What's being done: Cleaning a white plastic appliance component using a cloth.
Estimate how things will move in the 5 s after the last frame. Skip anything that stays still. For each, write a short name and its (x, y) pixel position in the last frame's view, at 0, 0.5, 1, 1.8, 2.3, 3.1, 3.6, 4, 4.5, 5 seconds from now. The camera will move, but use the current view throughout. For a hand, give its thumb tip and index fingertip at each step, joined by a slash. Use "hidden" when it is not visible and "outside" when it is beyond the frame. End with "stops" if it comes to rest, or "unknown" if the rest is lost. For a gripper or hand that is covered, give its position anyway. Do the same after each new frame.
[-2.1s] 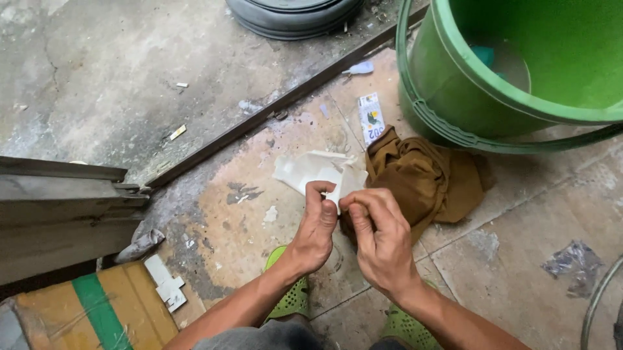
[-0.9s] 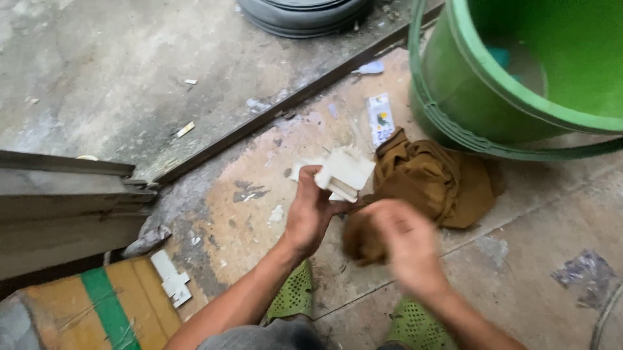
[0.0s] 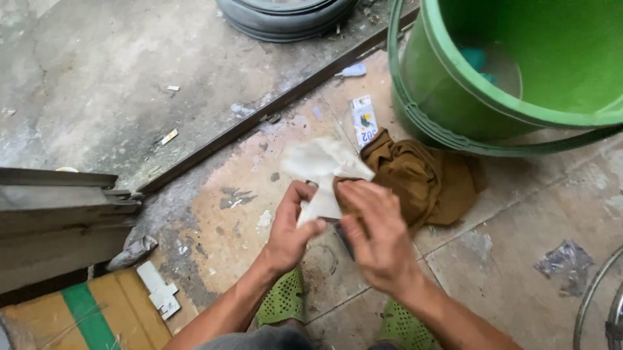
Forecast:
white plastic appliance component: (326, 173) (321, 159) (313, 165) (319, 188) (329, 195) (333, 219) (285, 177) (314, 210) (314, 209) (326, 205)
brown cloth: (417, 181) (420, 196) (413, 182) (417, 183) (420, 193) (419, 183) (414, 194) (422, 183) (414, 189) (419, 184)
left hand: (317, 224)/(315, 201) (310, 213)/(300, 187) (346, 219)/(345, 208) (215, 171)/(286, 165) (302, 188)/(328, 186) (323, 207)/(335, 220) (251, 160)/(275, 163) (283, 172)/(320, 182) (276, 180)/(308, 191) (287, 187)/(314, 197)
right hand: (346, 220)/(339, 189) (406, 210)/(398, 203) (365, 217)/(351, 196) (371, 200)/(357, 188) (440, 188)/(423, 194) (340, 241)/(345, 193) (402, 218)/(397, 212) (357, 210)/(354, 206) (382, 197)/(375, 191) (353, 223)/(353, 220)

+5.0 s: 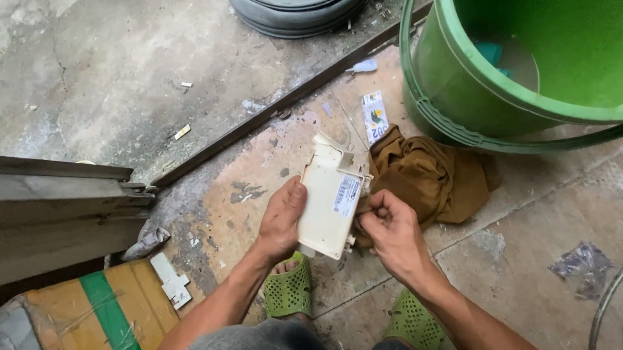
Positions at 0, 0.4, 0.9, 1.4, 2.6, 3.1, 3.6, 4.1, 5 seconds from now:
white plastic appliance component: (331, 201) (339, 196) (313, 170) (334, 180) (331, 179) (335, 178) (345, 184) (346, 193) (354, 194)
brown cloth: (425, 180) (430, 179) (418, 189) (422, 184) (412, 185) (414, 189) (422, 187) (429, 180) (424, 178)
left hand: (292, 183)/(319, 193) (303, 177)/(327, 191) (285, 165)/(302, 174) (314, 178)/(323, 187) (322, 188)/(334, 202) (323, 186)/(336, 201) (327, 189)/(336, 195) (343, 197)/(352, 208) (344, 226)/(338, 223)
right hand: (359, 219)/(358, 216) (370, 201)/(365, 201) (402, 211)/(388, 207) (337, 244)/(354, 220) (343, 215)/(344, 211) (335, 214)/(338, 208) (344, 235)/(356, 230) (372, 196)/(375, 182) (382, 194)/(383, 183)

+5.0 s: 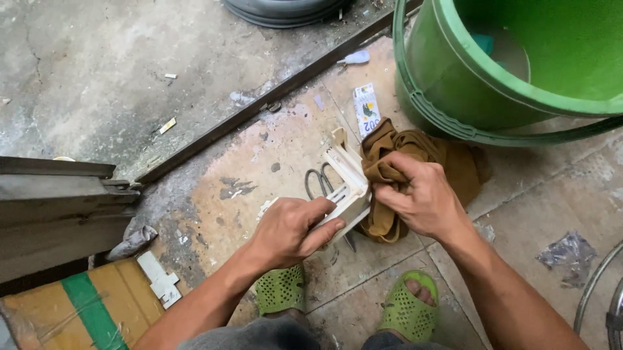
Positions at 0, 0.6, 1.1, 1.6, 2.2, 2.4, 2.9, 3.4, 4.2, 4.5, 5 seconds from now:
white plastic appliance component: (347, 190) (349, 187) (352, 191) (363, 226) (322, 191) (298, 204) (320, 226) (317, 184) (318, 174) (318, 167) (306, 160)
brown cloth: (417, 173) (418, 184) (420, 183) (420, 174) (406, 183) (412, 186) (416, 175) (402, 178) (407, 179) (414, 174) (411, 176)
left hand: (336, 221)/(331, 219) (339, 218)/(334, 217) (344, 225)/(335, 221) (344, 245)/(326, 241) (315, 215)/(309, 162) (247, 180)/(318, 179) (294, 178)/(338, 188) (308, 170)/(302, 169) (321, 166)/(296, 162) (336, 174)/(296, 163) (326, 159)/(287, 158)
right hand: (375, 189)/(376, 177) (386, 197)/(390, 179) (379, 200)/(384, 185) (380, 188)/(372, 175) (451, 161)/(406, 171) (445, 167)/(404, 177) (341, 235)/(321, 227) (427, 192)/(385, 199) (340, 227)/(329, 201) (349, 215)/(337, 196) (351, 205)/(344, 191)

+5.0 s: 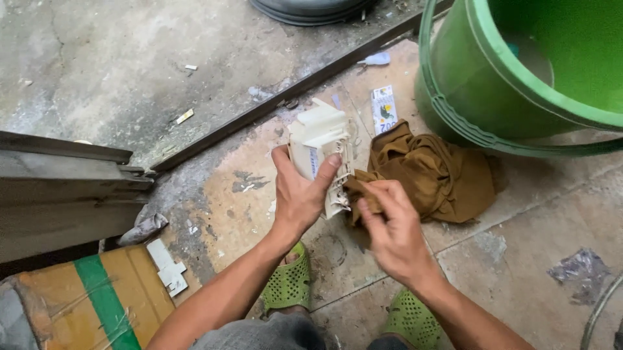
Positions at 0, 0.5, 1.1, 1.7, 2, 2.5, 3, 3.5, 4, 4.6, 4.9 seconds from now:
white plastic appliance component: (323, 156) (337, 157) (343, 173) (333, 175) (334, 172) (340, 170) (336, 166) (341, 166) (339, 169) (343, 169) (344, 165)
left hand: (345, 155)/(303, 152) (363, 166)/(318, 155) (361, 160)/(328, 157) (336, 167)/(310, 162) (335, 169)/(311, 159) (363, 174)/(324, 159) (350, 172)/(311, 155) (357, 183)/(314, 158) (346, 173)/(315, 159) (362, 180)/(322, 162) (375, 191)/(325, 162)
right hand: (365, 204)/(359, 189) (358, 205)/(354, 193) (366, 207)/(367, 193) (352, 231)/(348, 203) (387, 216)/(380, 204) (360, 211)/(361, 194) (358, 230)/(350, 208) (367, 222)/(363, 214) (369, 214)/(377, 194) (362, 211)/(365, 202) (375, 193)/(379, 200)

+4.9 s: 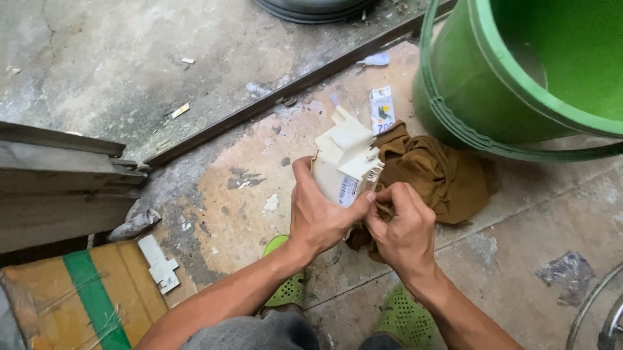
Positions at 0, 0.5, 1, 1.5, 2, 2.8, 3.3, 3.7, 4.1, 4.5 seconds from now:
white plastic appliance component: (347, 165) (344, 177) (349, 181) (335, 182) (334, 185) (343, 190) (340, 193) (339, 195) (339, 194) (323, 180)
left hand: (378, 192)/(327, 162) (370, 181)/(326, 171) (369, 186)/(329, 174) (330, 163)/(317, 169) (316, 151)/(315, 167) (344, 162)/(328, 173) (336, 162)/(328, 179) (332, 161)/(330, 182) (330, 161)/(336, 181) (294, 144)/(312, 162)
right hand: (375, 194)/(379, 202) (368, 192)/(376, 189) (369, 202)/(381, 198) (361, 231)/(371, 223) (381, 200)/(381, 198) (367, 201)/(366, 199) (364, 205)/(364, 202) (357, 206)/(366, 205) (358, 210)/(366, 206) (353, 239)/(356, 234)

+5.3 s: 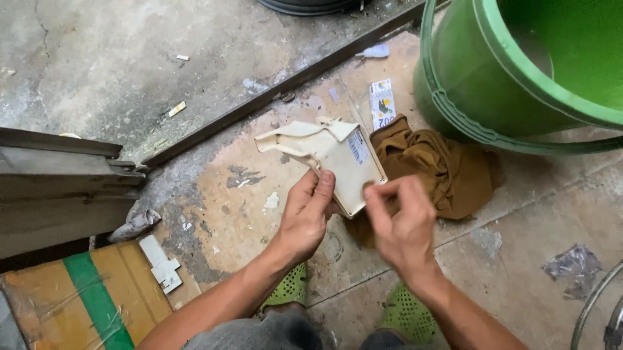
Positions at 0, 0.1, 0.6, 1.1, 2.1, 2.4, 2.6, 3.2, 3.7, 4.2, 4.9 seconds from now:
white plastic appliance component: (336, 163) (338, 163) (359, 188) (356, 191) (358, 197) (361, 202) (360, 199) (350, 194) (343, 190) (349, 195) (358, 200)
brown cloth: (430, 173) (431, 173) (437, 163) (433, 162) (433, 162) (430, 164) (431, 165) (432, 169) (425, 172) (426, 168) (417, 168)
left hand: (325, 174)/(345, 184) (326, 179)/(345, 190) (372, 206)/(369, 227) (353, 190)/(357, 210) (375, 221)/(355, 239) (374, 223)/(347, 243) (374, 218)/(348, 235) (361, 210)/(344, 228) (349, 195)/(336, 218) (364, 213)/(344, 231) (366, 222)/(345, 235)
right hand: (368, 190)/(376, 194) (364, 196)/(373, 200) (400, 170)/(403, 178) (389, 189)/(401, 182) (390, 180)/(398, 181) (390, 191)/(396, 191) (390, 188)/(397, 187) (382, 186)/(389, 193) (385, 187)/(389, 182) (376, 185)/(381, 192) (396, 181)/(400, 174)

